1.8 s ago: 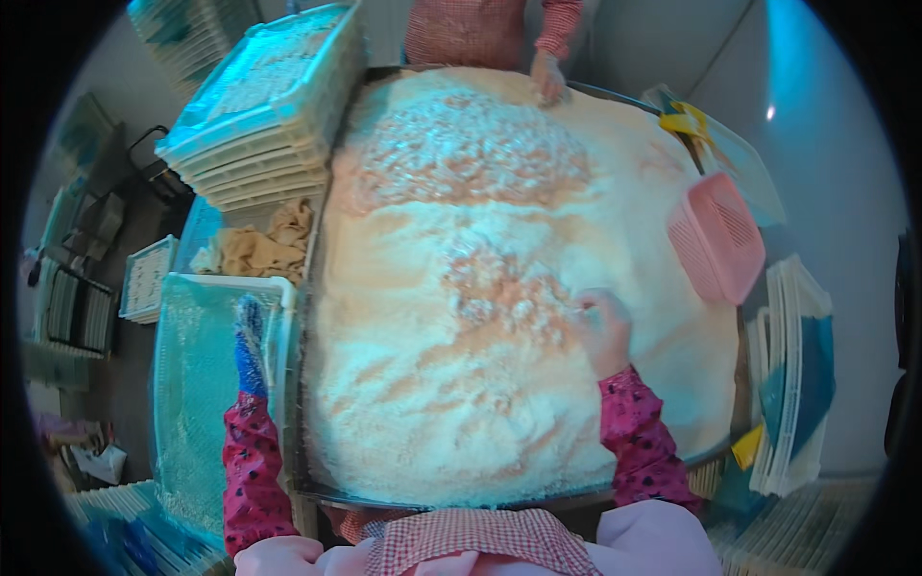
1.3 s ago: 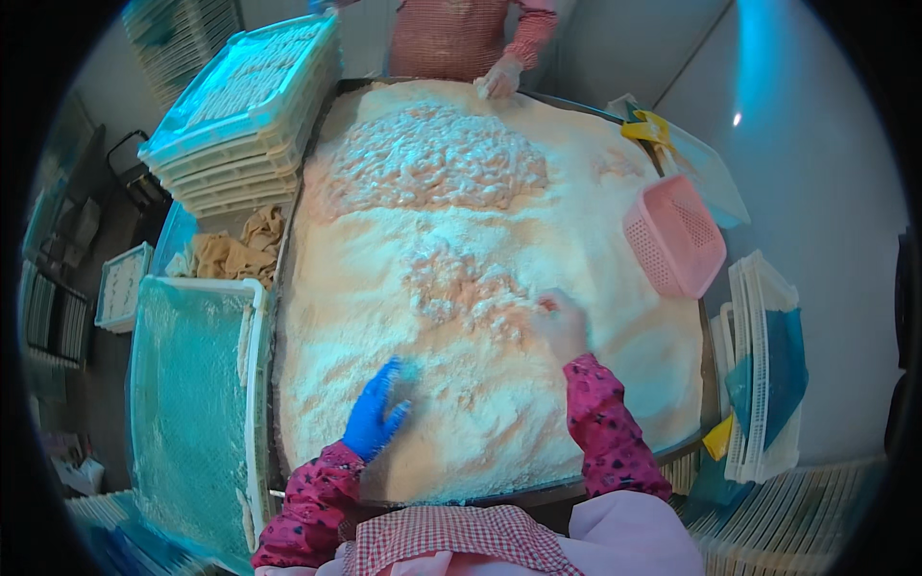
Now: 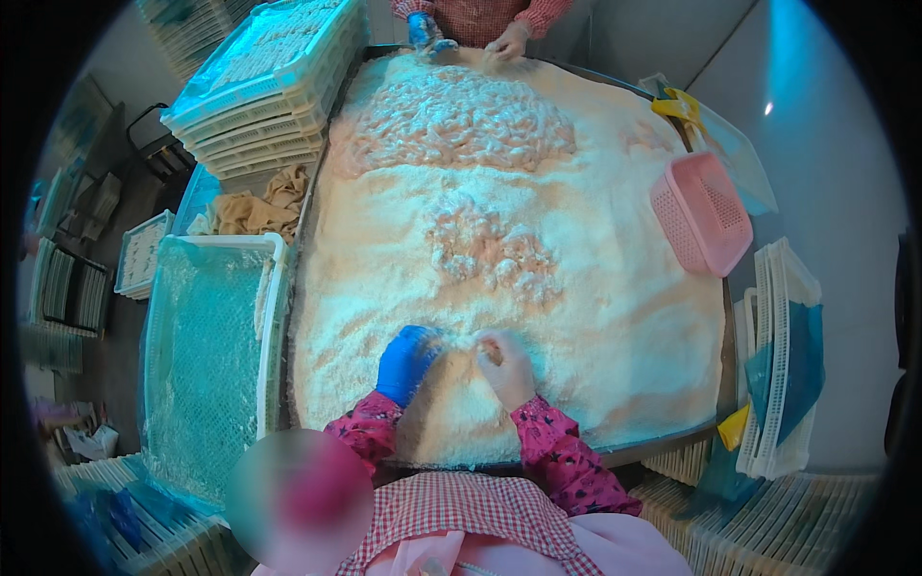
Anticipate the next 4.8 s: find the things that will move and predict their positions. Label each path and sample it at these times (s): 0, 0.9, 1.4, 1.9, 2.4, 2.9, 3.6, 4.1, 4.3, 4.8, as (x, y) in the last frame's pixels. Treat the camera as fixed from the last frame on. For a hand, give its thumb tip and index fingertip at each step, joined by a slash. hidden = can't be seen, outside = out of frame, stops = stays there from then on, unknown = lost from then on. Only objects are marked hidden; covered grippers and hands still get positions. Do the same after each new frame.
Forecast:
flour-coated meat strips: (455, 343) (387, 370) (402, 372) (416, 373) (440, 368) (444, 382) (289, 431) (246, 478) stops
left hand: (432, 347)/(432, 334) (368, 344)/(387, 334) (376, 350)/(401, 336) (435, 378)/(430, 323) (452, 368)/(444, 330) (457, 409)/(456, 342) (268, 416)/(289, 385) (221, 466)/(226, 449) (263, 429)/(262, 407) (428, 397)/(435, 349)
right hand: (484, 355)/(490, 335) (490, 367)/(484, 348) (458, 383)/(451, 362) (435, 421)/(433, 341) (458, 416)/(479, 331) (455, 443)/(470, 347) (544, 286)/(540, 274) (531, 310)/(526, 297) (535, 338)/(534, 319) (472, 372)/(469, 349)

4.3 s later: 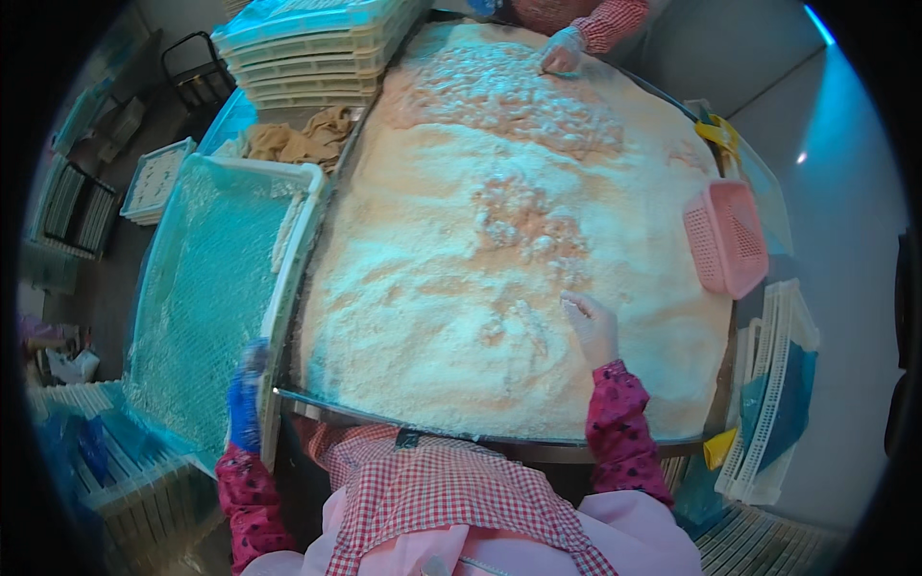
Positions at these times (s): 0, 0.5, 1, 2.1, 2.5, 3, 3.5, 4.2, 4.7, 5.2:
flour-coated meat strips: hidden hidden hidden (430, 326) (467, 317) (489, 328) (479, 329) (482, 344) (411, 378) (233, 424)
left hand: (260, 370)/(263, 347) (437, 363)/(454, 316) (502, 324)/(516, 317) (418, 301)/(438, 289) (471, 312)/(483, 275) (482, 351)/(488, 282) (468, 333)/(476, 288) (485, 377)/(489, 309) (384, 348)/(415, 332) (207, 408)/(223, 397)
right hand: (552, 324)/(554, 306) (486, 346)/(488, 323) (573, 322)/(572, 310) (497, 322)/(492, 303) (471, 356)/(477, 314) (467, 405)/(487, 323) (460, 377)/(501, 301) (455, 398)/(493, 319) (566, 261)/(572, 252) (593, 248)/(595, 245)

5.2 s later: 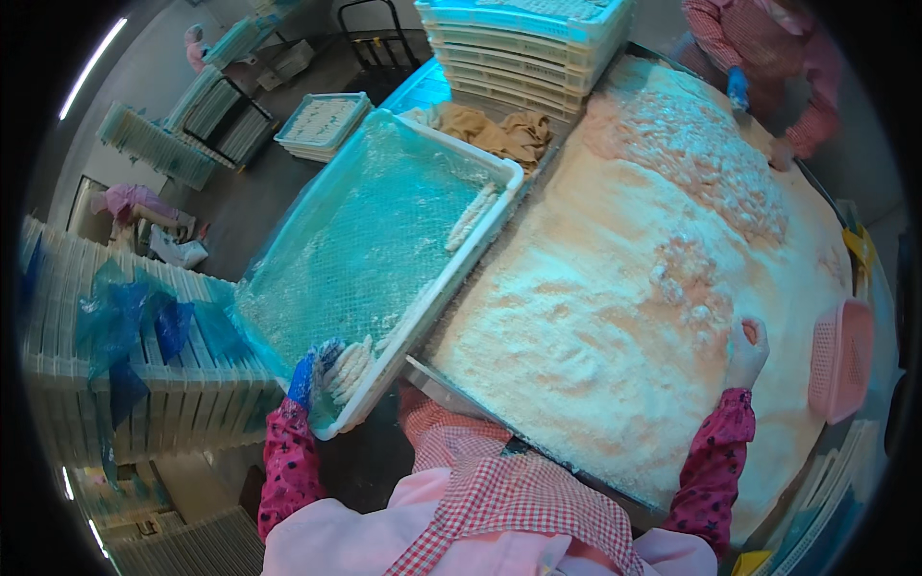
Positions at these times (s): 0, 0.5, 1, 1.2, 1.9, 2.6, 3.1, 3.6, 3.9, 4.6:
flour-coated meat strips: hidden hidden hidden hidden (617, 373) (636, 367) (630, 363) (643, 371) (638, 377) (574, 355)
left hand: (314, 345)/(334, 341) (544, 357)/(547, 331) (577, 354)/(597, 337) (574, 350)/(592, 330) (584, 356)/(599, 326) (596, 366)/(619, 345) (609, 347)/(629, 337) (632, 366)/(656, 341) (633, 388)/(645, 363) (565, 372)/(581, 351)
right hand: (733, 323)/(736, 321) (665, 396)/(674, 383) (707, 369)/(714, 365) (681, 408)/(696, 391) (651, 408)/(661, 377) (660, 394)/(662, 381) (649, 381)/(650, 362) (626, 391)/(637, 345) (639, 375)/(648, 331) (676, 379)/(690, 360)

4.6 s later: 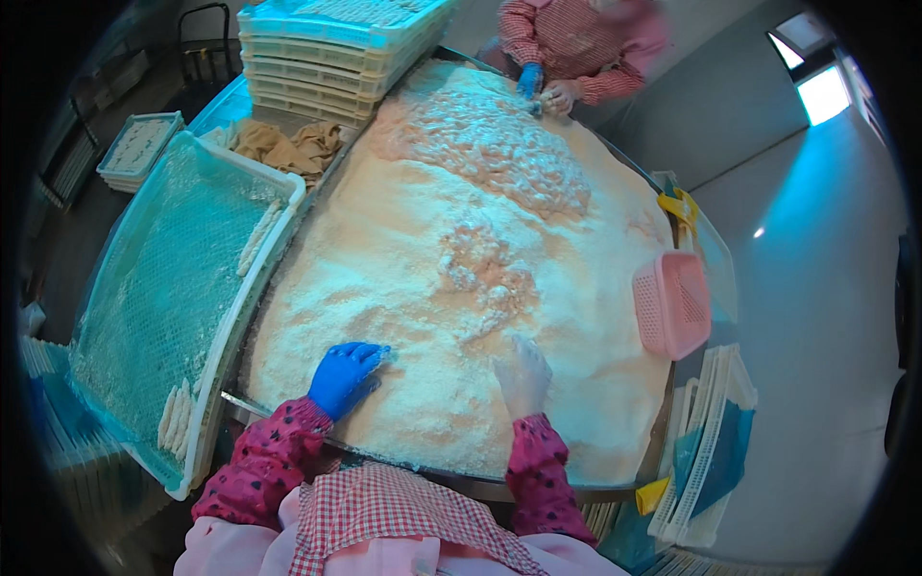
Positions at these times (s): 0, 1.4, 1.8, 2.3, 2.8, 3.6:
flour-coated meat strips: (377, 360) (434, 362) (430, 363) (428, 369) (379, 382) (214, 328)
left hand: (375, 378)/(384, 354) (432, 419)/(449, 339) (445, 392)/(446, 334) (448, 417)/(449, 348) (362, 355)/(385, 341) (288, 327)/(288, 299)
right hand: (488, 361)/(498, 340) (431, 451)/(458, 350) (446, 430)/(477, 344) (436, 435)/(468, 355) (449, 352)/(470, 323) (481, 393)/(490, 377)

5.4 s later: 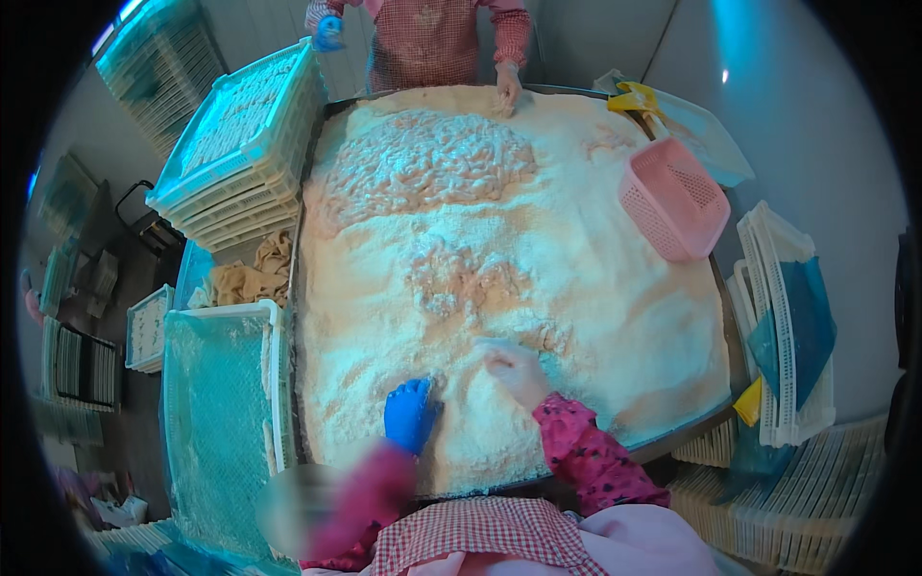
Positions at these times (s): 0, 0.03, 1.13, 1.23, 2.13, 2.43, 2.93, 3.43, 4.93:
flour-coated meat strips: (439, 379) (438, 375) (419, 400) (425, 411) (253, 445) (263, 423) (260, 413) stops
flour-coated meat strips: hidden hidden hidden hidden hidden hidden (481, 383) (476, 389) (370, 424)
left hand: (433, 399)/(425, 381) (436, 397)/(426, 381) (420, 402)/(410, 387) (419, 395)/(415, 374) (226, 433)/(231, 428) (240, 426)/(251, 417) (396, 444)/(371, 405) (398, 399)/(397, 372) (343, 415)/(353, 394)
right hand: (494, 360)/(489, 340) (486, 362)/(479, 341) (487, 374)/(479, 346) (481, 369)/(482, 336) (496, 376)/(490, 350) (549, 352)/(550, 334) (530, 369)/(532, 356) (509, 399)/(502, 379) (455, 403)/(451, 386)

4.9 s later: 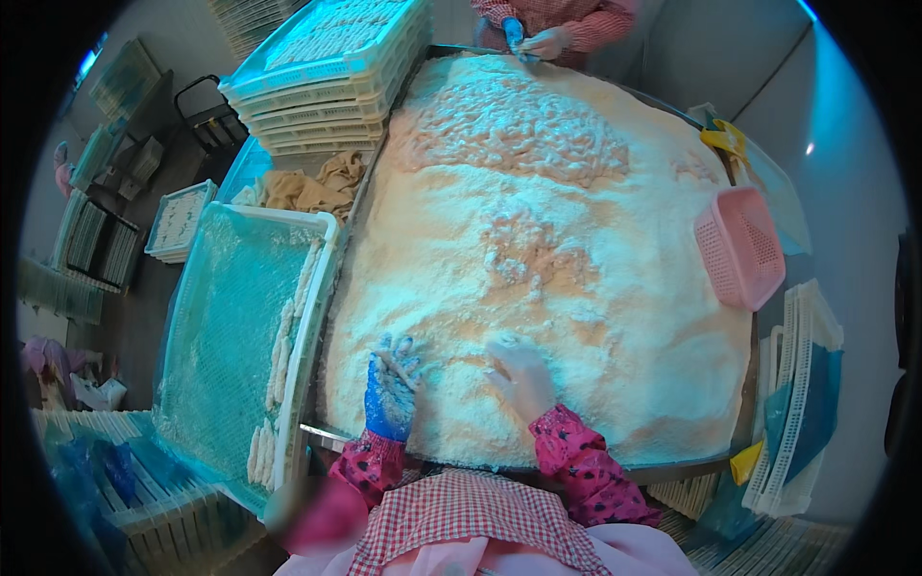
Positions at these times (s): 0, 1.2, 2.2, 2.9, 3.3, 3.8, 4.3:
flour-coated meat strips: (399, 370) (433, 346) (466, 349) (473, 375) (482, 384) (400, 336) (290, 264)
left hand: (375, 354)/(390, 335) (403, 320)/(429, 306) (464, 393)/(467, 317) (493, 360)/(493, 326) (485, 410)/(494, 352) (361, 315)/(396, 292) (273, 247)/(286, 236)
right hand: (491, 372)/(493, 354) (515, 348)/(497, 327) (481, 410)/(490, 325) (525, 389)/(530, 330) (488, 446)/(495, 359) (531, 378)/(541, 324) (594, 338)/(594, 317)

